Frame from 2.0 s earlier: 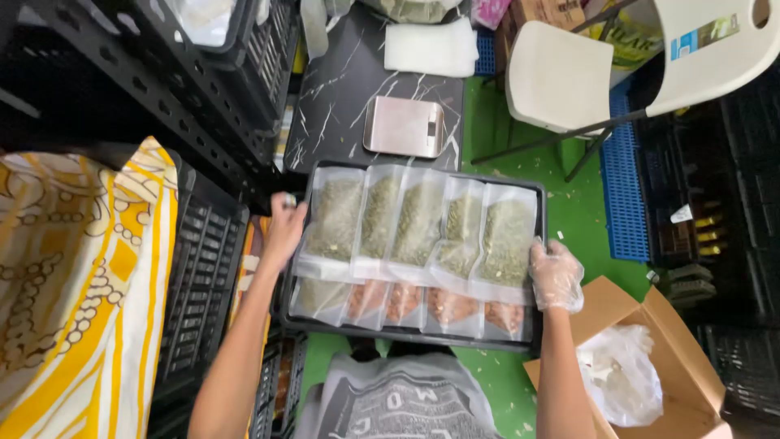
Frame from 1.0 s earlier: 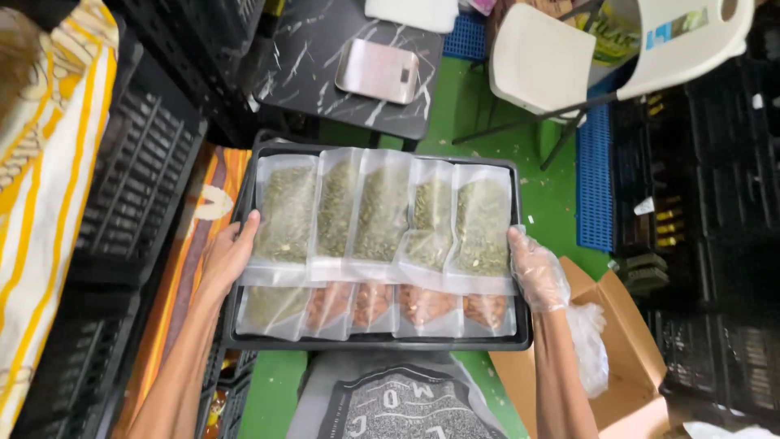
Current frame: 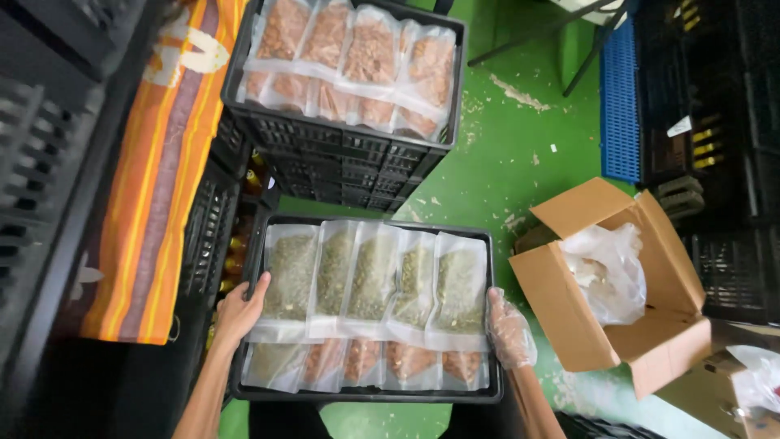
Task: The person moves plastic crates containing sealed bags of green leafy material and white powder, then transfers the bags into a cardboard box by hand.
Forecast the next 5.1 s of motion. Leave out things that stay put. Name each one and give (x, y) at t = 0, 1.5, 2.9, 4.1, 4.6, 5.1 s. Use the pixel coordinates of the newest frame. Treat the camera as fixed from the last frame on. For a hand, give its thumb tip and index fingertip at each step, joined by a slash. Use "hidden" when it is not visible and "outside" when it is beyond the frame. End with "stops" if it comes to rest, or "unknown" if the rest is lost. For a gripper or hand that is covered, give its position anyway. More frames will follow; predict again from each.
black crate of green-filled bags: (368, 310) (346, 263) stops
black crate of brown-filled bags: (347, 67) (347, 67) (356, 83) (380, 331) (358, 412) (333, 426)
left hand: (264, 277)/(251, 288) (303, 180)/(296, 187) (248, 72)/(238, 70) (256, 325)/(244, 332) (244, 430)/(235, 433) (234, 427)/(229, 432)
right hand: (493, 297)/(492, 308) (461, 182)/(466, 196) (448, 83)/(448, 109) (509, 331)/(506, 355) (483, 431)/outside outside

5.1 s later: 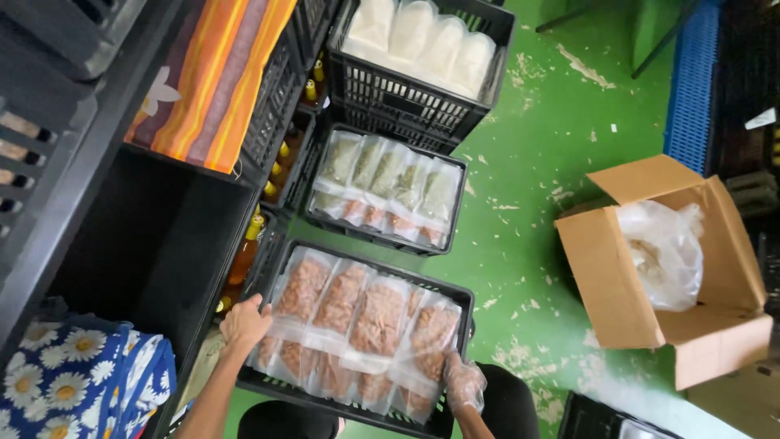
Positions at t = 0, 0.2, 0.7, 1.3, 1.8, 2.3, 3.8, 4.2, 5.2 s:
black crate of brown-filled bags: (360, 338) (357, 322) (368, 301) (338, 290) stops
black crate of white powder bags: (420, 46) (420, 46) (420, 46) (420, 46) (420, 46) (420, 46) (440, 82) (457, 129) (478, 208)
left hand: (267, 309)/(260, 314) (273, 299)/(267, 303) (324, 235)/(316, 226) (406, 124)/(406, 123) (486, 30)/(483, 35) (445, 6)/(443, 9) (353, 117)/(344, 118) (394, 194)/(377, 195) (534, 330)/(519, 342)
right hand: (454, 351)/(447, 371) (443, 334)/(438, 351) (453, 277)/(453, 286) (538, 144)/(528, 146) (655, 67)/(636, 72) (611, 24)/(595, 32) (523, 71)/(524, 75) (533, 79)/(533, 80) (467, 88)/(458, 82)

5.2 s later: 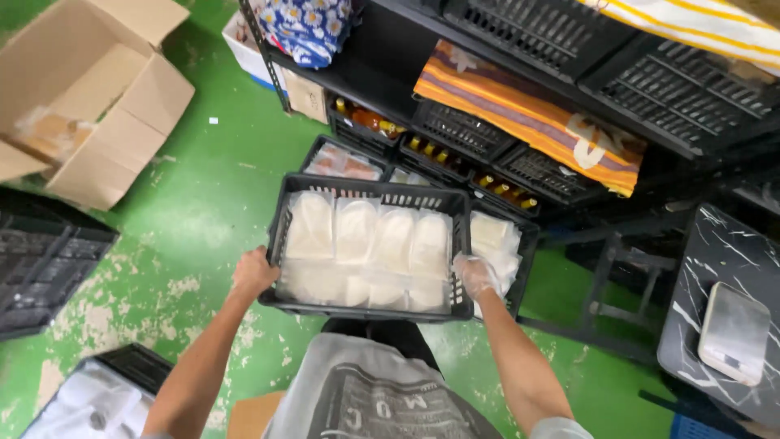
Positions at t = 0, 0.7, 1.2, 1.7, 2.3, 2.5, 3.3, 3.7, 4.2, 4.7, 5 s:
black crate of white powder bags: (369, 250) (352, 249) (359, 261) (360, 290) (357, 314) (357, 314) (362, 306) (358, 307) stops
left hand: (273, 266)/(266, 259) (261, 294)/(253, 288) (283, 333)/(272, 327) (293, 375)/(281, 369) (290, 404)/(280, 398) (289, 405)/(279, 397) (289, 390)/(281, 379) (291, 392)/(280, 386) (288, 388)/(276, 382) stops
right hand: (463, 267)/(468, 262) (450, 231)/(443, 241) (429, 227)/(436, 234) (429, 248)/(435, 253) (425, 267)/(431, 273) (429, 266)/(433, 270) (436, 267)/(440, 273) (429, 265)/(433, 265) (423, 261)/(426, 261) (426, 265)/(430, 268) (426, 266)/(430, 266)

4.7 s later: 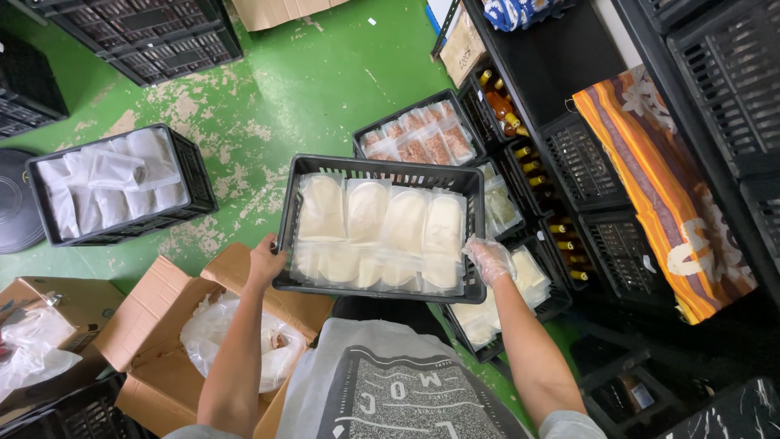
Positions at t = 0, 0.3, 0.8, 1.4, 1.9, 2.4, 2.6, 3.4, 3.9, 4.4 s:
black crate of white powder bags: (381, 230) (382, 229) (384, 236) (420, 298) (449, 390) outside outside outside outside outside
left hand: (283, 253)/(280, 245) (283, 251)/(279, 245) (281, 255)/(278, 247) (314, 303)/(310, 296) (345, 413)/(343, 404) outside outside outside outside outside
right hand: (463, 244)/(463, 250) (464, 243)/(465, 247) (469, 255)/(471, 257) (510, 334)/(510, 333) (543, 404)/(542, 406) outside outside outside outside outside

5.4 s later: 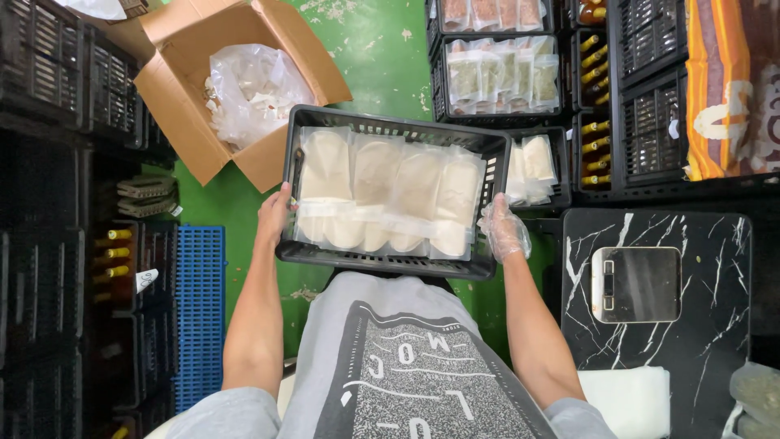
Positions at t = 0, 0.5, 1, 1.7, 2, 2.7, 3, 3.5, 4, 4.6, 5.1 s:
black crate of white powder bags: (391, 193) (392, 190) (393, 188) (395, 184) (394, 183) (393, 182) (393, 181) (393, 179) (392, 180) (392, 180) (409, 176)
left hand: (288, 183)/(295, 198) (283, 184)/(297, 198) (288, 180)/(299, 196) (290, 175)/(300, 191) (290, 173)/(300, 190) (290, 172)/(300, 189) (289, 170)/(299, 188) (290, 169)/(299, 186) (290, 169)/(299, 185) (292, 164)/(299, 180) (320, 127)/(320, 145)
right hand: (494, 196)/(480, 211) (495, 195)/(484, 209) (495, 191)/(483, 207) (497, 191)/(485, 205) (496, 187)/(485, 203) (495, 186)/(482, 202) (495, 187)/(481, 203) (490, 184)/(479, 202) (489, 184)/(477, 203) (492, 186)/(478, 203) (502, 218)/(482, 229)

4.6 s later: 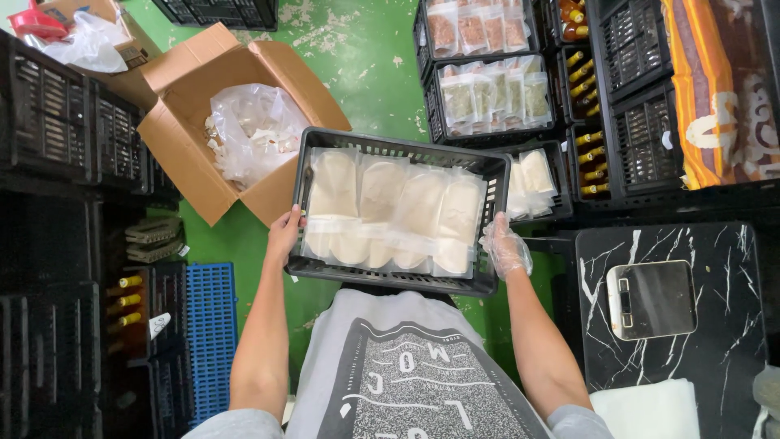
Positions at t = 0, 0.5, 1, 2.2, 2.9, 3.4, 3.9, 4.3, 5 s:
black crate of white powder bags: (397, 212) (414, 207) (471, 155) (531, 18) outside (494, 3) (494, 3) (494, 3) hidden
left hand: (298, 204)/(306, 218) (323, 167)/(324, 183) (418, 67)/(404, 88) outside outside outside outside outside outside
right hand: (495, 212)/(483, 228) (508, 241)/(489, 252) (536, 240)/(507, 243) (511, 98)/(481, 99) (485, 69)/(476, 61) (552, 3)/(561, 5) outside outside outside

